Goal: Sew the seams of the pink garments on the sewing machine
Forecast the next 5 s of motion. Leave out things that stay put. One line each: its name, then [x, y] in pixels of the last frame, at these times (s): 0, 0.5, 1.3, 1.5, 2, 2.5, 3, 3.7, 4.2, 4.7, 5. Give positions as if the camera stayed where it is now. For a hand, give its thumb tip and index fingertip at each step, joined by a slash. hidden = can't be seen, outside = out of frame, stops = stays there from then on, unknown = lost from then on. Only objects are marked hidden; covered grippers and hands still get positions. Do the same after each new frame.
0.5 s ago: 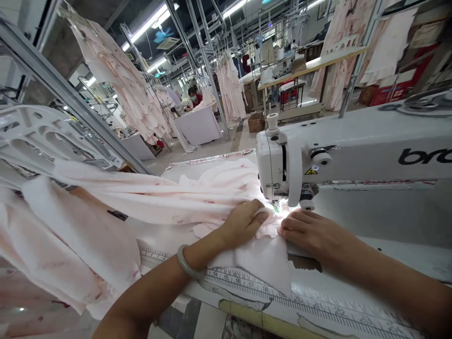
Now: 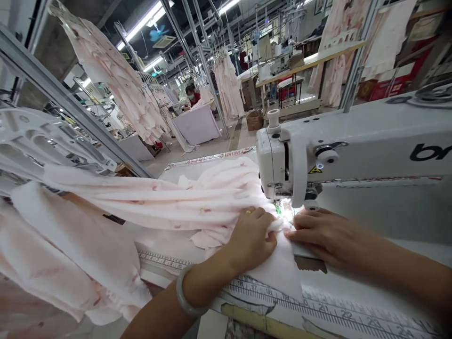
left hand: [268, 232]/[273, 230] [276, 236]/[280, 234] [272, 224]/[275, 226] [270, 223]/[276, 222] [271, 238]/[274, 243] [265, 237]/[275, 231] [269, 236]/[276, 235] [273, 237]/[275, 238] [281, 239]/[275, 241] [282, 240]/[279, 240] [278, 244]/[283, 241]
right hand: [292, 239]/[291, 248] [297, 234]/[293, 245] [294, 224]/[284, 228] [295, 223]/[287, 227] [294, 264]/[288, 275] [295, 259]/[280, 261] [294, 258]/[282, 262] [294, 254]/[287, 260] [298, 263]/[283, 266] [297, 265]/[298, 277] [302, 253]/[295, 262]

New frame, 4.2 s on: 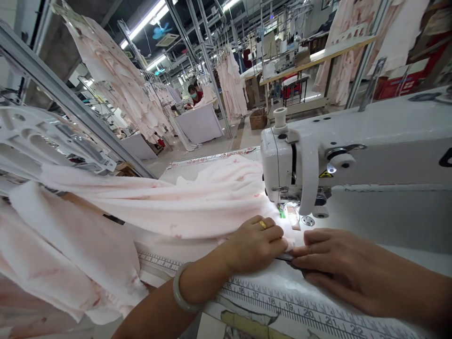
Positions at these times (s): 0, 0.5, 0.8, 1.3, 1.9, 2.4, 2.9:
left hand: [285, 244]/[278, 245] [286, 245]/[283, 244] [282, 249]/[287, 246] [280, 250]/[289, 246] [274, 227]/[284, 227] [275, 227]/[283, 222] [268, 219]/[279, 218]
right hand: [303, 271]/[288, 273] [303, 273]/[303, 285] [309, 261]/[300, 269] [306, 243]/[287, 242] [303, 235]/[284, 232] [299, 237]/[286, 233] [299, 236]/[284, 220]

